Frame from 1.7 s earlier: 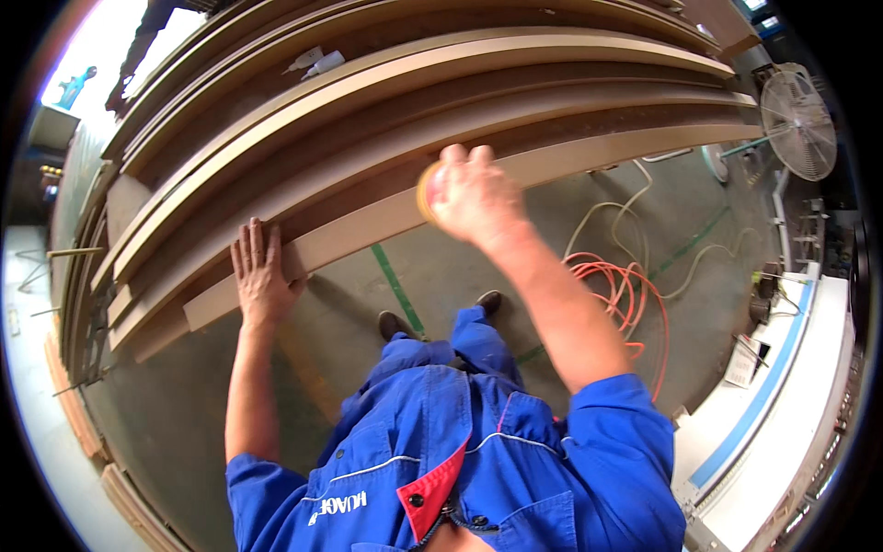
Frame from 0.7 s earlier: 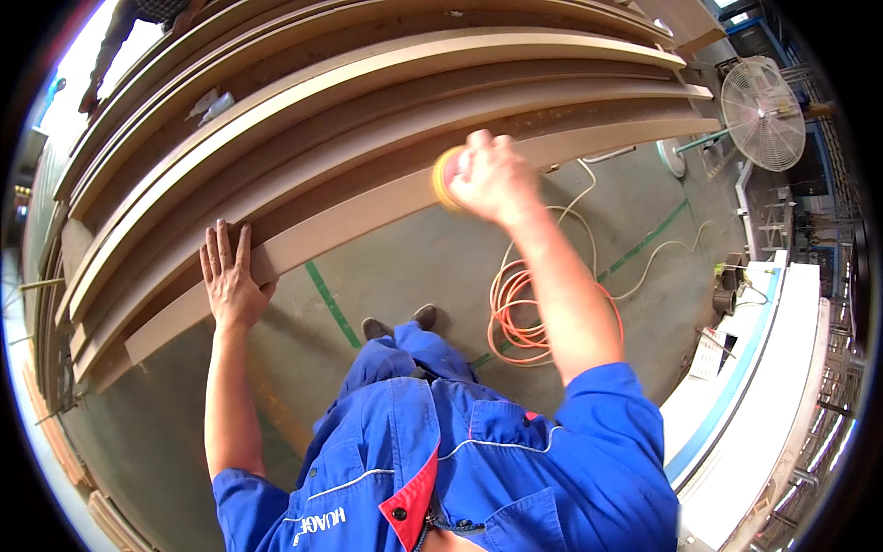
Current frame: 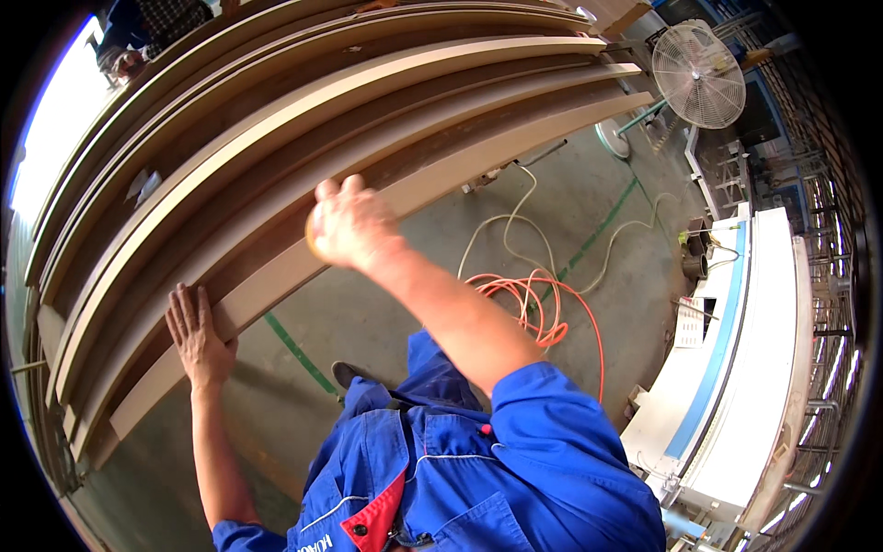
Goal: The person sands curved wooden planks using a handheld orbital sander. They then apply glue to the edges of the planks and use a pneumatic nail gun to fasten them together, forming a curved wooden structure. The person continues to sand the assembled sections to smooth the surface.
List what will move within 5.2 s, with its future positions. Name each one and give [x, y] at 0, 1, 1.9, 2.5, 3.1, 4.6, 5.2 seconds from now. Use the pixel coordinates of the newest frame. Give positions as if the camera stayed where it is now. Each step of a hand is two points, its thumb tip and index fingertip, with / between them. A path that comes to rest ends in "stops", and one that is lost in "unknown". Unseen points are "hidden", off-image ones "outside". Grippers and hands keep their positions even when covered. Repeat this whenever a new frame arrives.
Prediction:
red and yellow orbital sander: [323, 230] [494, 137] [484, 154] [582, 114] [519, 124] [599, 108] [516, 140]
long narrow wooden plank: [345, 232] [403, 203] [416, 189] [477, 162] [465, 167] [471, 166] [449, 170]
left hand: [228, 328]/[199, 280] [303, 278]/[286, 222] [308, 265]/[288, 207] [443, 205]/[429, 157] [449, 201]/[433, 158] [438, 203]/[420, 149] [458, 186]/[435, 137]
right hand: [323, 215]/[336, 195] [498, 123]/[508, 112] [488, 146]/[499, 129] [584, 105]/[591, 101] [522, 108]/[526, 102] [600, 100]/[605, 95] [521, 139]/[524, 120]

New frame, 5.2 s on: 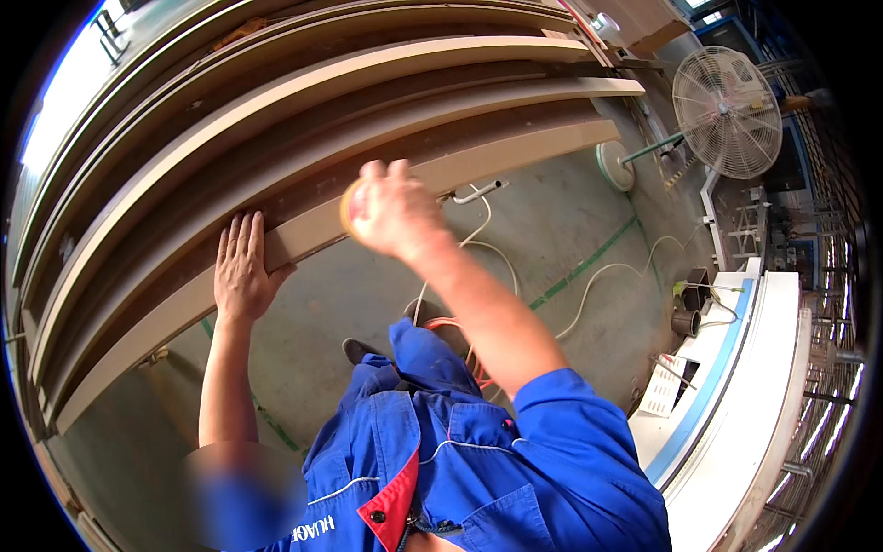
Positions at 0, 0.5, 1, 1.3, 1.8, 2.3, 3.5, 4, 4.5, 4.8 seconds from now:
red and yellow orbital sander: [359, 210] [396, 180] [568, 128] [599, 133] [508, 145] [579, 235] [586, 236] [588, 231] [588, 236] [601, 191]
long narrow wooden plank: [273, 251] [308, 229] [337, 217] [340, 212] [352, 200] [346, 206] [472, 152] [449, 147] [455, 151] [422, 162]
left hand: [288, 267]/[255, 212] [273, 268]/[245, 214] [249, 281]/[216, 225] [248, 283]/[215, 226] [333, 233]/[322, 182] [301, 242]/[308, 197] [495, 166]/[505, 136] [490, 150]/[492, 130] [524, 145]/[524, 129] [462, 159]/[462, 145]
right hand: [364, 209]/[380, 176] [399, 174]/[418, 152] [576, 116]/[587, 110] [602, 119]/[612, 117] [512, 141]/[523, 131] [584, 227]/[599, 214] [592, 227]/[597, 219] [591, 225]/[597, 215] [593, 227]/[599, 216] [605, 183]/[613, 165]

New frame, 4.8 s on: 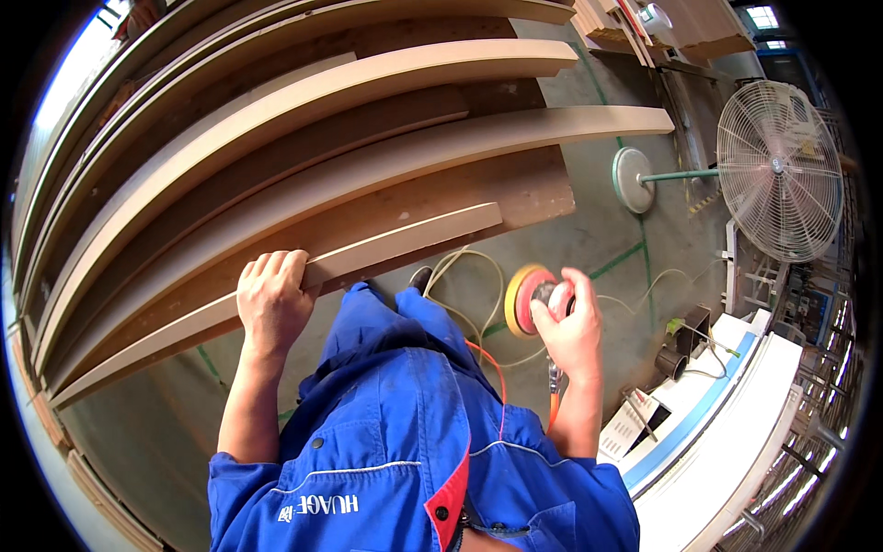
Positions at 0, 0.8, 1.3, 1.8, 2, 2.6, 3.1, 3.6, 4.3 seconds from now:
red and yellow orbital sander: [538, 299] [511, 217] [454, 231] [551, 252] [547, 267] [549, 205] [535, 126] [549, 136] [549, 136]
long narrow wooden plank: [241, 305] [264, 293] [251, 283] [249, 286] [253, 289] [256, 300] [241, 285] [209, 291] [265, 239]
left hand: [308, 275]/[305, 259] [315, 268]/[305, 265] [320, 264]/[299, 263] [318, 267]/[304, 258] [329, 284]/[316, 248] [323, 285]/[316, 253] [318, 286]/[319, 254] [244, 318]/[220, 285] [207, 270]/[200, 236]
right hand: [538, 302]/[566, 270] [510, 216]/[535, 190] [452, 249]/[482, 217] [551, 258]/[586, 238] [547, 272]/[578, 252] [552, 206]/[580, 177] [527, 104]/[559, 78] [415, 278]/[413, 217] [389, 268]/[395, 226]

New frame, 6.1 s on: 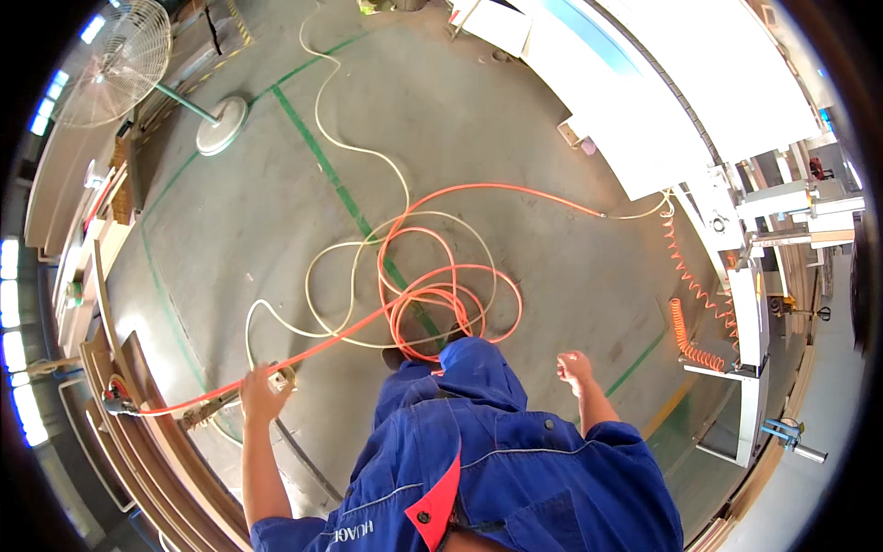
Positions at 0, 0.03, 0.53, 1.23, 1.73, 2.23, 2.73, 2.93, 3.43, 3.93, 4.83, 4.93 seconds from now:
orange air hose: [430, 297] [432, 296] [421, 293] [411, 226] stops
left hand: [285, 382]/[255, 350] [288, 389]/[261, 357] [279, 390]/[252, 373] [373, 274]/[352, 276] [366, 151]/[353, 162] [290, 36]/[284, 42] [296, 42]/[294, 51] [283, 25]/[282, 30] outside outside outside outside
right hand: [561, 354]/[562, 354] [557, 358]/[558, 358] [556, 359]/[561, 362] [588, 201]/[591, 204] [494, 56]/[497, 58] [467, 54]/[471, 57] outside outside outside outside outside outside

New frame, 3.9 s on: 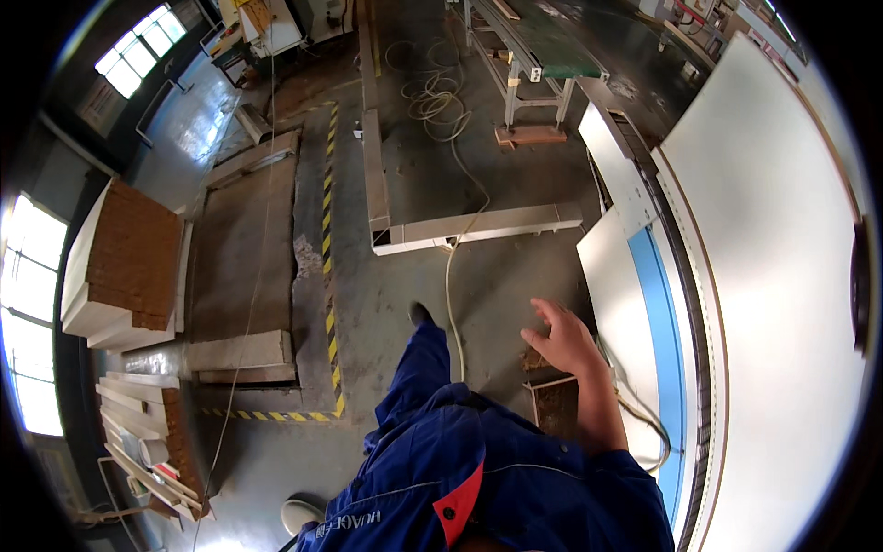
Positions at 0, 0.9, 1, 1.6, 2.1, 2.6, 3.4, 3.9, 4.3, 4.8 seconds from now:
yellow pneumatic nail gun: hidden hidden hidden outside outside outside outside outside [393, 24] [478, 44]
left hand: [364, 479]/[362, 483] [364, 175]/[362, 165] [356, 173]/[354, 167] [343, 166]/[337, 170] [348, 72]/[345, 74] [359, 50]/[354, 52] [406, 10]/[396, 14] outside [398, 28]/[396, 31] [485, 51]/[487, 53]
right hand: [526, 333]/[535, 301] [511, 290]/[512, 296] [502, 254]/[503, 261] [479, 100]/[484, 105] [456, 29]/[464, 30] [472, 9]/[479, 11] outside outside outside outside

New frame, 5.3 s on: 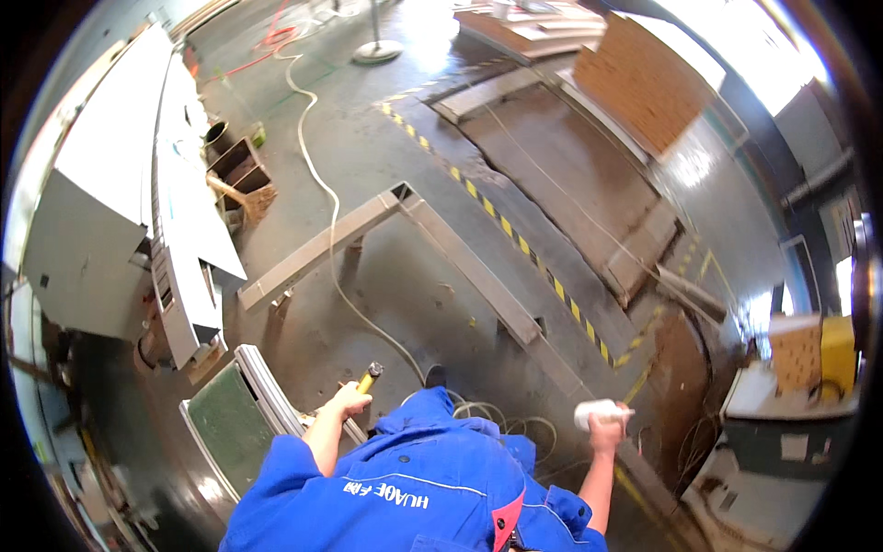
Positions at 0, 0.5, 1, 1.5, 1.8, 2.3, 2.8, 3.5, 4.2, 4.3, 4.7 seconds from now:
yellow pneumatic nail gun: [364, 385] [333, 334] [293, 275] [234, 206] [256, 127] [249, 112] [229, 85] [213, 63] [209, 52] stops
white glue bottle: [596, 415] [506, 247] [420, 123] [348, 37] [406, 86] [341, 40] [300, 17] [281, 16] [268, 15] [275, 20] hidden
left hand: [370, 399]/[365, 396] [344, 345]/[343, 347] [306, 288]/[300, 295] [298, 198]/[295, 208] [259, 142]/[257, 147] [253, 121]/[252, 127] [260, 97]/[260, 100] [214, 70]/[213, 74] [220, 61]/[219, 66] [220, 58]/[220, 64] [209, 49]/[206, 54]
right hand: [590, 415]/[615, 403] [505, 381]/[511, 381] [416, 124]/[425, 112] [347, 44]/[349, 32] [394, 86]/[403, 87] [357, 97]/[364, 103] [295, 20]/[298, 17] [296, 48]/[300, 51] [265, 16]/[271, 14] [271, 21]/[276, 20] [264, 32]/[268, 35]

